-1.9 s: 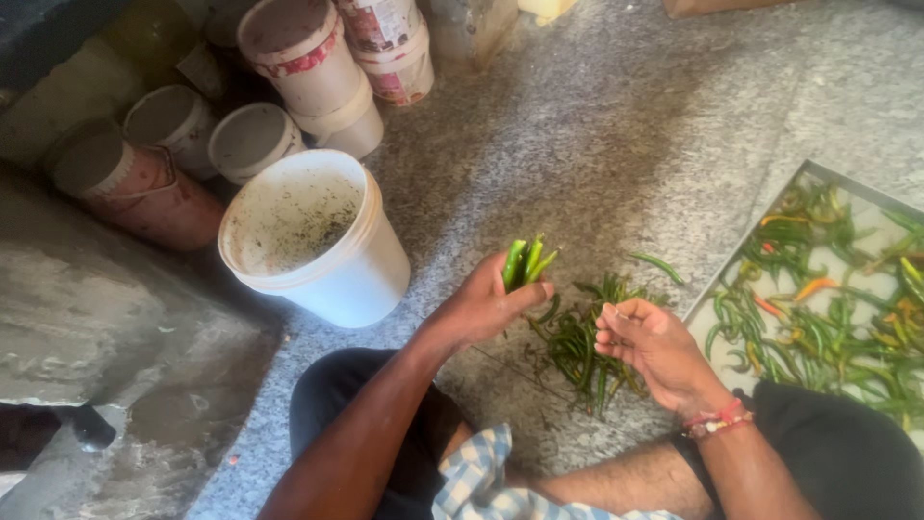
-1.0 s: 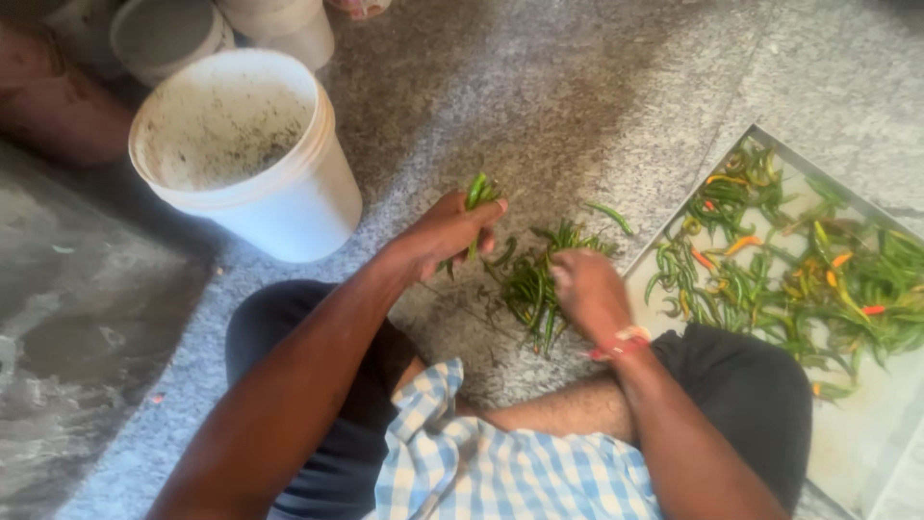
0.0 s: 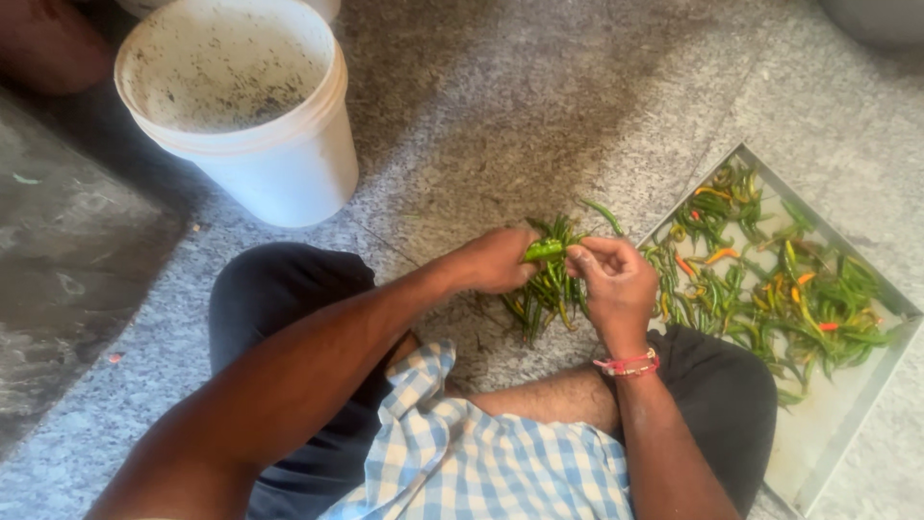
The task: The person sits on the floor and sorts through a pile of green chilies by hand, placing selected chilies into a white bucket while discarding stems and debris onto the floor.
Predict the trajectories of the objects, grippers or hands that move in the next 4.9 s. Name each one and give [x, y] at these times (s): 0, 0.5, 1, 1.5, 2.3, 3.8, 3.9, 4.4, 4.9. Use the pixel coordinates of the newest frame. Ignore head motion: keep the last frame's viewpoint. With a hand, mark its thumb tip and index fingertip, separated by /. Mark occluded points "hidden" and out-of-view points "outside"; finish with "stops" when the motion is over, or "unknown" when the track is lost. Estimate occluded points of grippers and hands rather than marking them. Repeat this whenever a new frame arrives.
bunch of green chilies: [543, 251] [522, 244] [543, 267] [539, 242] hidden hidden hidden hidden hidden
bunch of green chilies: hidden hidden hidden hidden hidden [528, 282] [527, 288] [534, 274] [540, 260]
left hand: [534, 272]/[538, 263] [495, 252]/[506, 248] [525, 286]/[529, 256] [552, 269]/[554, 253] [506, 207]/[514, 207] [529, 304]/[505, 302] [527, 307]/[505, 309] [506, 262]/[504, 259] [545, 271]/[529, 276]
right hand: [578, 248]/[582, 242] [546, 320]/[545, 316] [568, 286]/[571, 285] [578, 257]/[578, 256] [555, 269]/[555, 267] [542, 282]/[541, 275] [535, 280]/[535, 282] [566, 259]/[584, 257] [561, 260]/[559, 260]

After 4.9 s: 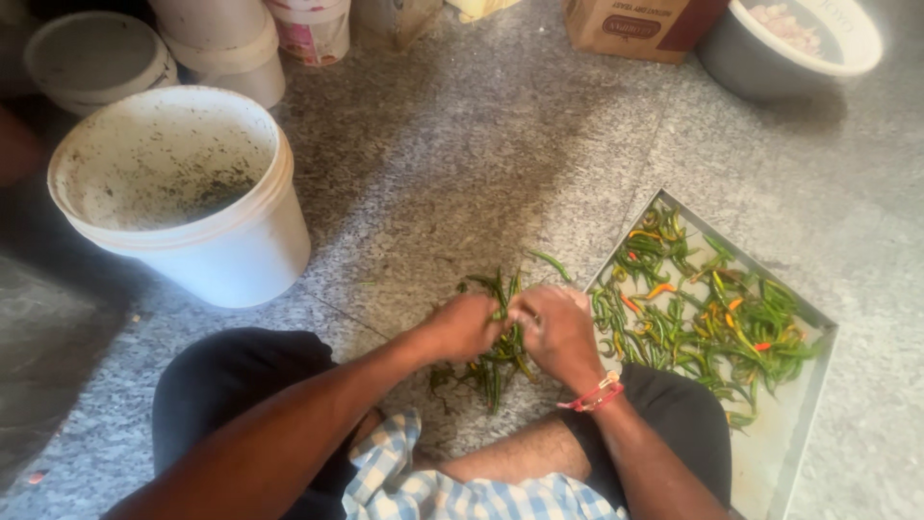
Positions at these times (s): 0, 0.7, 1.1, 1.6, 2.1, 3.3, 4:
bunch of green chilies: [498, 313] [468, 266] [462, 259] [453, 249] [470, 274] [468, 294] [469, 296]
left hand: [504, 324]/[489, 330] [480, 270]/[462, 279] [482, 302]/[480, 298] [478, 253]/[461, 271] [488, 289]/[484, 286] [478, 243]/[494, 293] [488, 280]/[471, 316]
right hand: [518, 313]/[516, 314] [510, 293]/[519, 295] [514, 305]/[504, 298] [525, 314]/[520, 309] [525, 318]/[519, 316] [516, 298]/[514, 295] [523, 299]/[514, 291]

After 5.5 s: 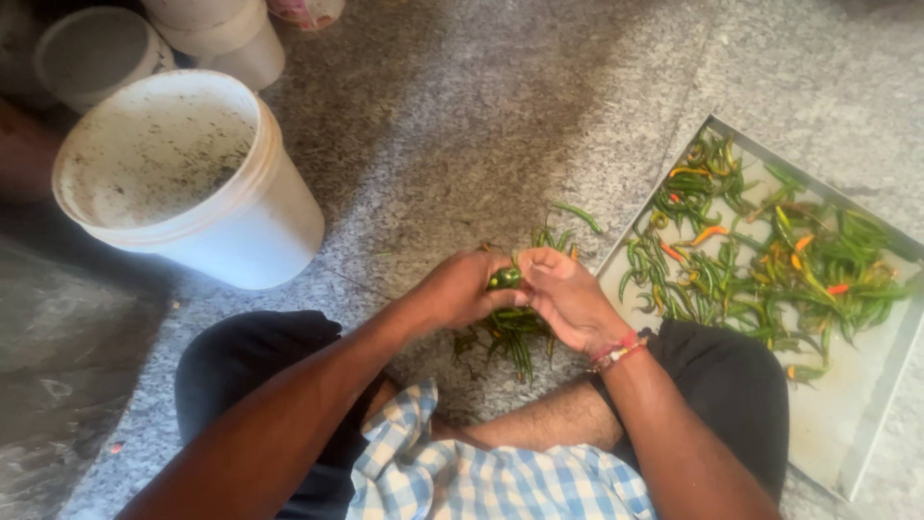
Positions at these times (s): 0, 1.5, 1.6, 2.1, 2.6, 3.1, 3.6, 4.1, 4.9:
bunch of green chilies: [504, 279] hidden [452, 244] [483, 259] [489, 273] [488, 262] [503, 267] [483, 266] [481, 259]
long curved green chili: [579, 214] [579, 214] [579, 214] [547, 225] hidden hidden hidden hidden hidden
light yellow-green chili: hidden [557, 273] [557, 273] [557, 273] hidden hidden hidden hidden [539, 243]
left hand: [520, 305]/[510, 296] [461, 265]/[472, 253] [454, 257]/[455, 242] [476, 269]/[469, 249] [498, 294]/[494, 290] [494, 294]/[490, 282] [483, 283]/[487, 262] [495, 290]/[491, 293] [495, 287]/[490, 276]
right hand: [527, 261]/[519, 260] [502, 331]/[498, 327] [512, 333]/[506, 304] [569, 221]/[570, 220] [531, 258]/[534, 254] [547, 272]/[559, 261] [524, 266]/[526, 260] [508, 270]/[506, 270] [565, 247]/[565, 237]

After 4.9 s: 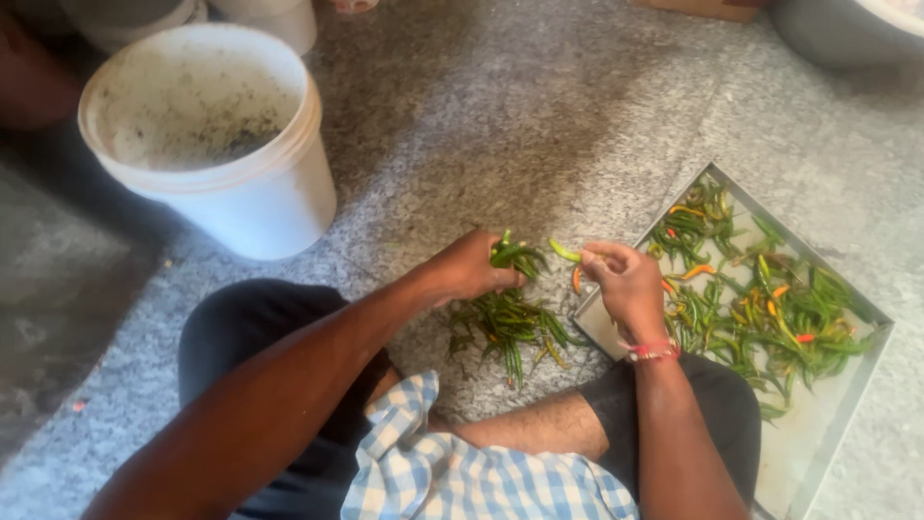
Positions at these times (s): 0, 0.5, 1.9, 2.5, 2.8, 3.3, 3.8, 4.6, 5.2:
bunch of green chilies: [513, 256] [527, 269] hidden hidden hidden hidden hidden hidden hidden
bunch of green chilies: hidden hidden hidden hidden hidden hidden [525, 273] [528, 295] [515, 276]
left hand: [523, 283]/[517, 273] [542, 301]/[539, 296] [333, 98]/[347, 45] [522, 301]/[504, 289] [516, 294]/[510, 298] [517, 260]/[505, 259] [534, 281]/[526, 300] [529, 306]/[514, 299] [488, 301]/[483, 296]
right hand: [587, 259]/[587, 250] [558, 274]/[548, 271] [536, 325]/[549, 305] [544, 276]/[538, 276] [536, 297]/[534, 299] [518, 338]/[528, 337] [555, 273]/[553, 271] [542, 295]/[543, 297] [559, 291]/[553, 286]

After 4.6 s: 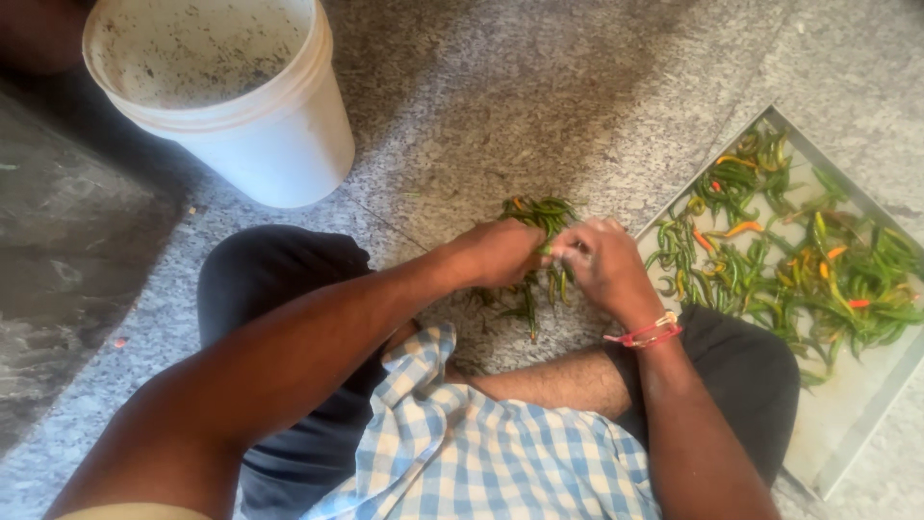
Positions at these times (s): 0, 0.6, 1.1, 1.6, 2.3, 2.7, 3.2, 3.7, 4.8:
bunch of green chilies: [544, 250] [531, 230] [520, 214] [531, 240] [528, 246] [534, 249] [511, 208] [531, 233] [523, 208]
left hand: [545, 262]/[529, 254] [502, 258]/[497, 252] [528, 227]/[519, 229] [525, 261]/[512, 238] [511, 253]/[513, 254] [524, 257]/[514, 259] [501, 225]/[494, 219] [531, 253]/[524, 252] [527, 225]/[540, 220]
right hand: [559, 250]/[559, 253] [578, 245]/[572, 240] [541, 277]/[545, 264] [561, 252]/[556, 253] [545, 261]/[540, 253] [547, 251]/[544, 253] [519, 286]/[524, 282] [551, 231]/[550, 229] [552, 236]/[551, 222]

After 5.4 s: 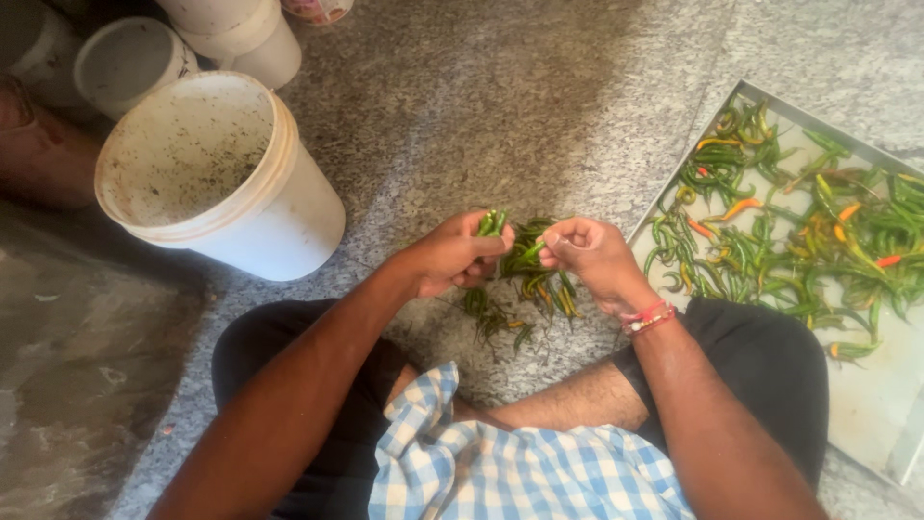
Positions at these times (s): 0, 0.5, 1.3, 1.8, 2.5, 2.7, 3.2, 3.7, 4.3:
bunch of green chilies: [492, 227] [501, 234] [487, 236] [505, 241] [518, 247] [513, 245] [462, 194] [474, 218] [474, 244]
left hand: [509, 247]/[508, 244] [517, 245]/[508, 255] [506, 244]/[494, 255] [519, 256]/[509, 261] [500, 253]/[501, 260] [517, 269]/[512, 271] [480, 212]/[473, 223] [485, 231]/[478, 242] [485, 266]/[488, 261]
right hand: [551, 239]/[547, 238] [542, 233]/[540, 230] [506, 273]/[511, 267] [530, 249]/[528, 245] [538, 265]/[541, 263] [530, 250]/[528, 253] [515, 252]/[509, 242] [512, 234]/[504, 227] [520, 232]/[508, 230]

